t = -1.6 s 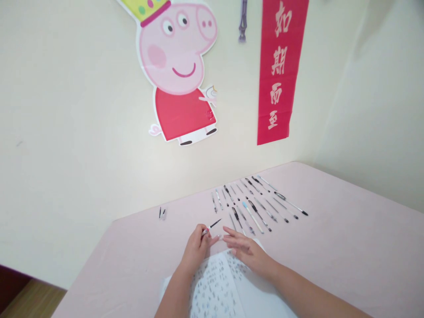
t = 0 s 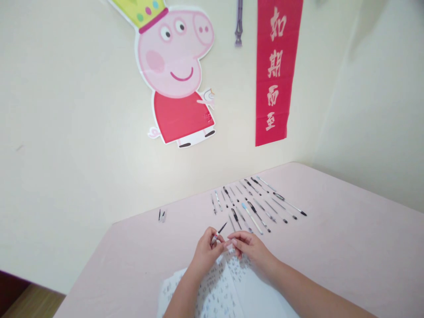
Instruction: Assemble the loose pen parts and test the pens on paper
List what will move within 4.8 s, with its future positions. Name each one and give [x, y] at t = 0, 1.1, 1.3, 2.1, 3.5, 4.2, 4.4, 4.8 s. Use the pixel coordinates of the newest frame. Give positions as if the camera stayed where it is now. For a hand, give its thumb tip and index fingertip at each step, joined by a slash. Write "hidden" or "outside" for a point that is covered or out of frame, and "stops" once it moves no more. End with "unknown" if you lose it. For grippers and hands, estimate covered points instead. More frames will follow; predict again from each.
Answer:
translucent pink pen grip: [228, 242] [235, 224] [235, 225] [234, 229] [230, 233] stops
left hand: [228, 241]/[218, 240] [212, 236]/[214, 236] [212, 236]/[215, 237] [214, 237]/[216, 238] [218, 239]/[221, 239] stops
right hand: [231, 240]/[229, 240] [244, 223]/[242, 223] [244, 224]/[241, 223] [240, 227]/[238, 227] [236, 233]/[234, 230] [234, 237]/[233, 233] stops

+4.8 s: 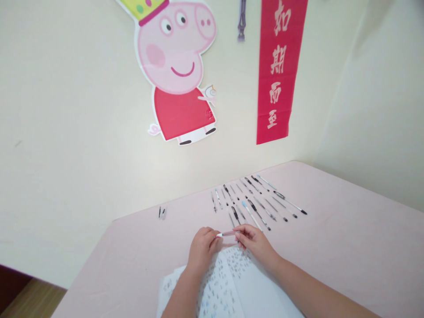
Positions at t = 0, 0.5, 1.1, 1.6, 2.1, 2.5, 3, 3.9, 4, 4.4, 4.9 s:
white pen barrel with refill: [218, 235] [219, 236] [218, 235] [218, 235] [219, 235] [219, 236] [219, 236] [221, 236] [220, 236] [218, 229] [214, 227]
left hand: [220, 237]/[223, 238] [221, 237]/[223, 238] [220, 237]/[222, 237] [220, 237]/[222, 238] [221, 238]/[222, 239] [220, 238]/[222, 238] [220, 238]/[222, 238] [220, 237]/[222, 235] [220, 237]/[222, 235] [215, 233]/[210, 217] [201, 224]/[208, 222]
right hand: [234, 234]/[233, 233] [235, 232]/[240, 243] [236, 234]/[238, 240] [236, 234]/[238, 239] [236, 233]/[237, 238] [236, 233]/[242, 244] [236, 232]/[243, 245] [237, 231]/[243, 246] [237, 230]/[243, 245] [239, 227]/[241, 240] [238, 228]/[239, 237]

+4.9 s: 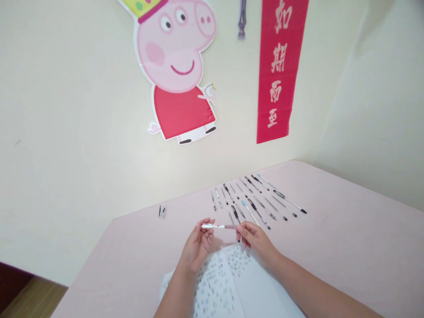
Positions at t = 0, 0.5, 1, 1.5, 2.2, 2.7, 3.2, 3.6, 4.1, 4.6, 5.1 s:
white pen barrel with refill: [213, 226] [205, 223] [206, 222] [206, 221] [209, 227] [221, 231] [242, 218] [253, 243] [253, 242] [250, 254] [249, 263]
translucent pink pen grip: [231, 227] [215, 217] [215, 216] [214, 213] [211, 216] [220, 223] [228, 230] [234, 243] [236, 250] [237, 266] [235, 274]
open notebook with handwriting: [231, 284] [231, 284] [231, 284] [231, 284] [231, 284] [231, 284] [231, 284] outside outside outside outside
left hand: [201, 223]/[208, 220] [199, 224]/[200, 220] [200, 225]/[202, 221] [201, 225]/[203, 222] [207, 230]/[208, 225] [221, 246]/[223, 241] [216, 246]/[215, 234] [219, 258]/[223, 247] [212, 262]/[223, 261] [210, 267]/[216, 274] [208, 270]/[215, 276]
right hand: [238, 227]/[239, 236] [237, 227]/[238, 234] [236, 230]/[238, 236] [237, 230]/[239, 236] [231, 237]/[228, 222] [219, 233]/[214, 224] [230, 227]/[226, 229] [230, 247]/[231, 243] [231, 249]/[230, 255] [235, 276]/[233, 276] [236, 280]/[233, 282]

